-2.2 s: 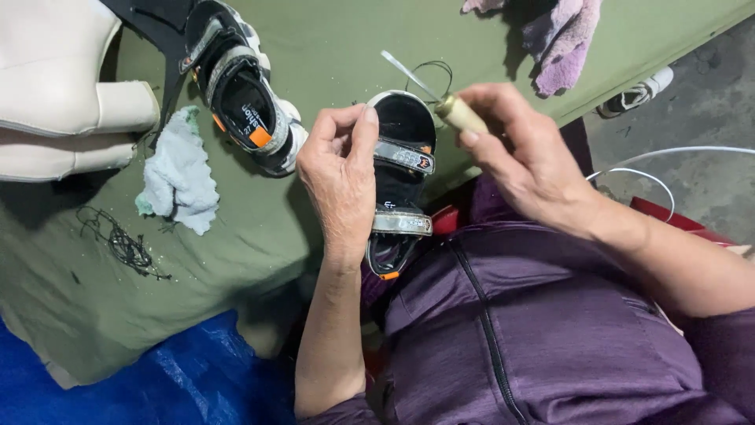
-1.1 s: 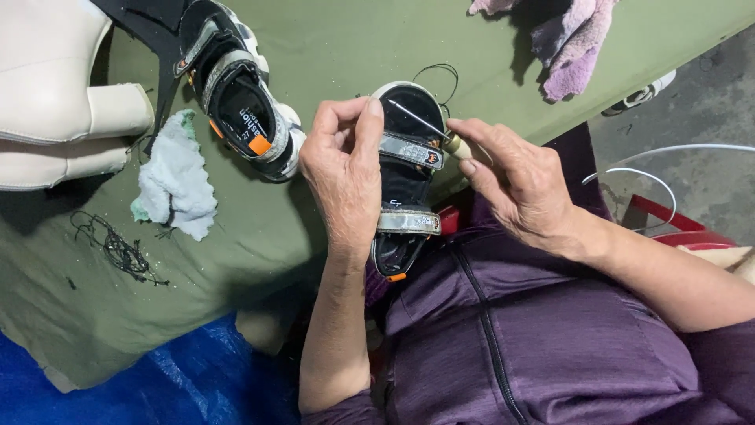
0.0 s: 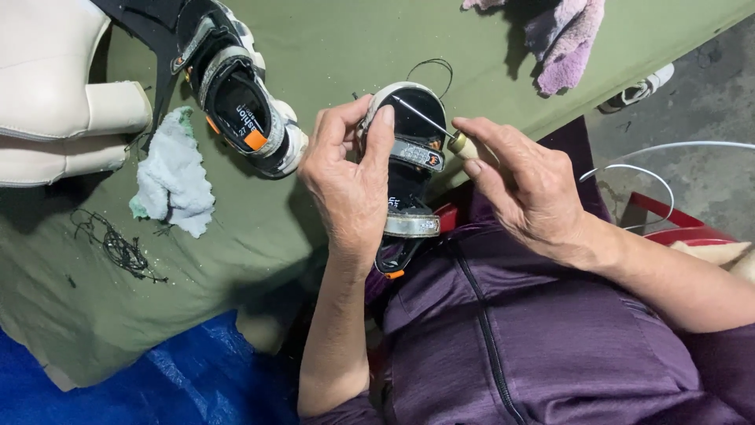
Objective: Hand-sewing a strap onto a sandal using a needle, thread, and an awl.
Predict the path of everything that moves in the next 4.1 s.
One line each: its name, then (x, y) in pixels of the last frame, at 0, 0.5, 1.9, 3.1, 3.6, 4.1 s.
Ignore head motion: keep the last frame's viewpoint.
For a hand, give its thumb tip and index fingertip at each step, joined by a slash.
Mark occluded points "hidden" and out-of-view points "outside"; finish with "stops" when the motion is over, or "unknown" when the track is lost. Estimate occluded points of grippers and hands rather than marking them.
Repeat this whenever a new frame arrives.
awl with wooden handle: (460, 142) (470, 142) (492, 94) (466, 147) (433, 128) (433, 121)
right hand: (471, 160)/(462, 122) (479, 159)/(469, 119) (501, 113)/(486, 75) (477, 164)/(471, 126) (475, 141)/(445, 115) (471, 148)/(443, 110)

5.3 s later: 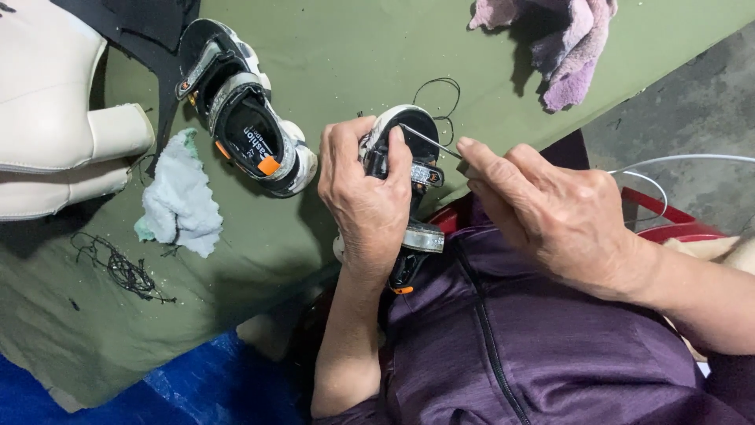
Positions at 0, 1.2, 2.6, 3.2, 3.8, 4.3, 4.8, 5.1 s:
awl with wooden handle: (460, 158) (472, 163) (482, 162) (476, 168) (483, 163) (480, 163) (488, 164) (487, 164)
left hand: (391, 130)/(374, 128) (401, 131)/(388, 130) (402, 128)/(390, 130) (402, 128)/(389, 133) (400, 136)/(391, 132) (401, 134)/(392, 133) (408, 134)/(399, 133) (406, 136)/(399, 136)
right hand: (471, 177)/(463, 139) (480, 179)/(479, 141) (489, 180)/(486, 138) (485, 186)/(480, 148) (493, 179)/(488, 138) (489, 181)/(484, 143) (503, 180)/(494, 141) (501, 182)/(492, 143)

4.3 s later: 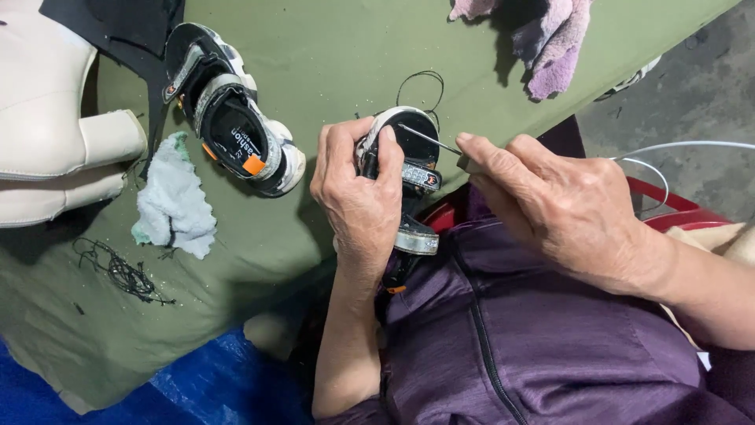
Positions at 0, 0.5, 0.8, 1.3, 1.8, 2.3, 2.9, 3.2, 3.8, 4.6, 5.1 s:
black child's sandal with silver straps: (410, 198) (412, 201) (412, 201) (412, 199) (414, 201) (413, 198) (417, 199) (420, 199) (415, 196) (432, 206) (443, 216)
awl with wooden handle: (462, 157) (471, 157) (470, 157) (465, 159) (461, 156) (453, 153) (458, 155) (440, 143) (447, 142) (438, 141) (474, 207)
left hand: (382, 131)/(372, 130) (387, 130)/(379, 129) (387, 132)/(379, 132) (385, 131)/(375, 133) (385, 129)/(378, 132) (385, 128)/(374, 133) (384, 128)/(375, 127) (389, 128)/(380, 131) (381, 123)/(379, 126) (401, 140)/(396, 136) (426, 196)/(413, 189)
right hand: (472, 174)/(465, 136) (487, 173)/(474, 133) (485, 175)/(473, 136) (474, 175)/(468, 135) (506, 163)/(454, 147) (474, 170)/(456, 142) (478, 169)/(446, 149) (478, 166)/(451, 132) (471, 153)/(437, 138) (455, 154)/(445, 137) (484, 221)/(461, 183)

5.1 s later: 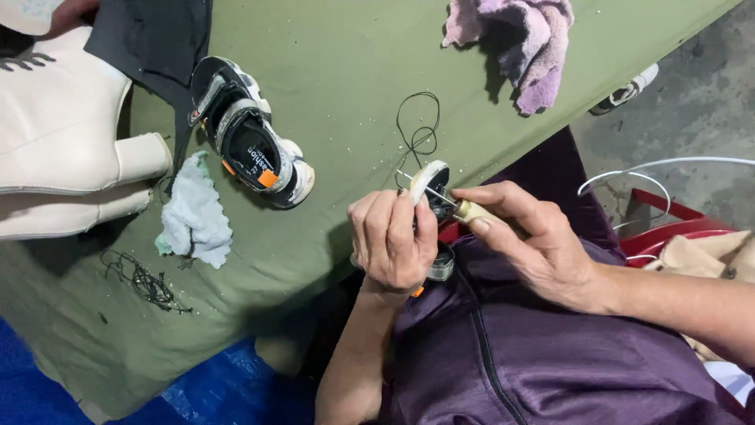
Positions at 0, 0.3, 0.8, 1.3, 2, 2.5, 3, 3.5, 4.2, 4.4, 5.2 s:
black child's sandal with silver straps: (438, 218) (439, 227) (436, 228) (436, 227) (437, 225) (432, 221) (427, 222) (391, 171) (385, 163) (386, 165) (385, 170)
awl with wooden handle: (468, 211) (483, 259) (480, 266) (484, 262) (483, 255) (476, 254) (467, 244) (422, 175) (451, 178) stops
length of black thread: (418, 128) (418, 128) (419, 139) (420, 145) (419, 146) (421, 145) (427, 178) (410, 154) (436, 88) (412, 61) (393, 82)
left hand: (421, 200)/(409, 194) (438, 236)/(421, 230) (438, 240)/(424, 234) (440, 229)/(426, 223) (441, 222)/(424, 213) (429, 225)/(415, 218) (421, 222)/(403, 217) (374, 144)/(364, 139) (393, 147)/(377, 138) (399, 147)/(383, 142) (399, 150)/(380, 146)
right hand: (477, 224)/(455, 190) (475, 169)/(443, 134) (472, 182)/(466, 189) (451, 201)/(432, 195) (440, 196)/(479, 184) (451, 186)/(437, 181) (453, 266)/(507, 255) (410, 184)/(426, 182) (455, 73)/(449, 92) (429, 45)/(433, 58) (416, 95)/(404, 93)

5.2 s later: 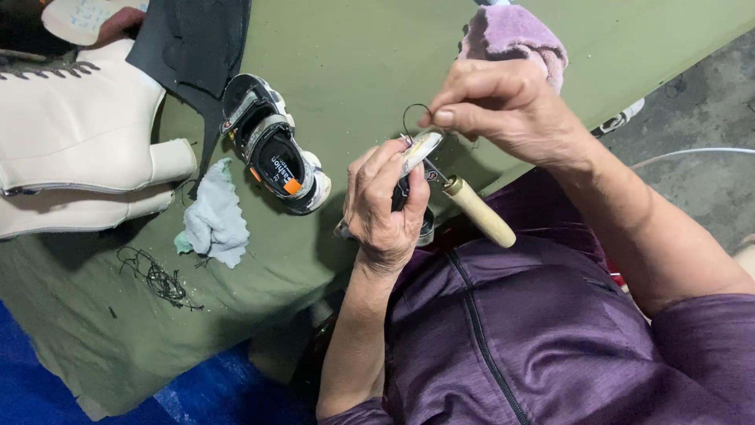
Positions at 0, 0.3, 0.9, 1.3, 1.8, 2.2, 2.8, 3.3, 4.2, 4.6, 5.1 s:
awl with wooden handle: (462, 195) (458, 195) (458, 197) (456, 194) (460, 193) (451, 183) (449, 182) (449, 187) stops
length of black thread: (415, 107) (440, 102) (395, 138) (391, 134) (402, 129) (430, 160) stops
left hand: (417, 165)/(401, 161) (411, 164)/(398, 158) (412, 164)/(398, 157) (408, 166)/(394, 158) (412, 159)/(397, 151) (407, 156)/(390, 150) (402, 164)/(383, 156) (400, 165)/(388, 158) (400, 170)/(386, 159) (394, 166)/(380, 158) (394, 167)/(379, 157)
right hand: (433, 119)/(422, 116) (465, 101)/(462, 108) (411, 140)/(421, 124) (397, 145)/(409, 134) (391, 105)/(414, 99) (445, 204)/(464, 165) (449, 191)/(433, 185) (450, 197)/(432, 186) (449, 203)/(429, 192) (445, 195)/(431, 176) (447, 198)/(432, 184)

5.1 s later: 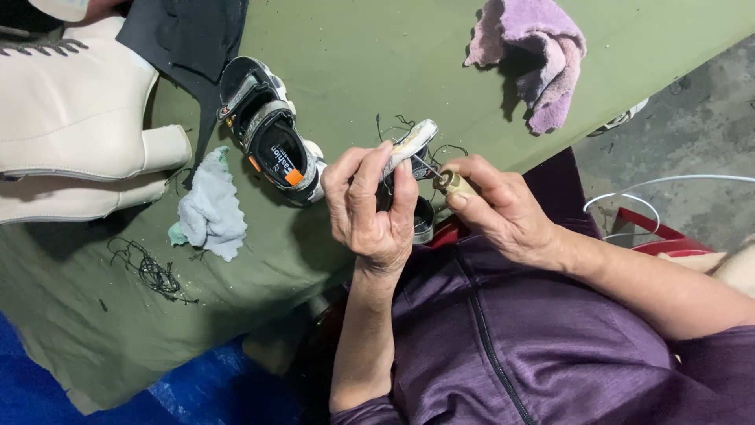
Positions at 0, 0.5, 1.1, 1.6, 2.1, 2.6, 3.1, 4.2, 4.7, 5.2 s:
black child's sandal with silver straps: (403, 179) (405, 179) (402, 177) (403, 177) (400, 168) (409, 162) (412, 164) (420, 169) stops
awl with wooden handle: (451, 183) (450, 176) (445, 179) (443, 172) (445, 166) (448, 142) (452, 126) (462, 137) (460, 134) (468, 140)
length of black thread: (441, 151) (443, 150) (436, 152) (432, 150) (426, 154) (435, 163) (405, 63) (403, 69) stops
left hand: (402, 160)/(387, 148) (409, 160)/(391, 151) (398, 157)/(381, 152) (401, 162)/(385, 157) (388, 136)/(375, 128) (389, 106)/(376, 97) (398, 90)/(390, 86) (402, 102)/(393, 92) stops
right hand: (454, 193)/(438, 177) (449, 192)/(449, 162) (435, 202)/(435, 168) (443, 180)/(430, 156) (451, 173)/(432, 155) (449, 161)/(449, 129) (459, 120)/(441, 141) (468, 145)/(452, 144) (468, 153)/(470, 129) (473, 135)/(457, 159)

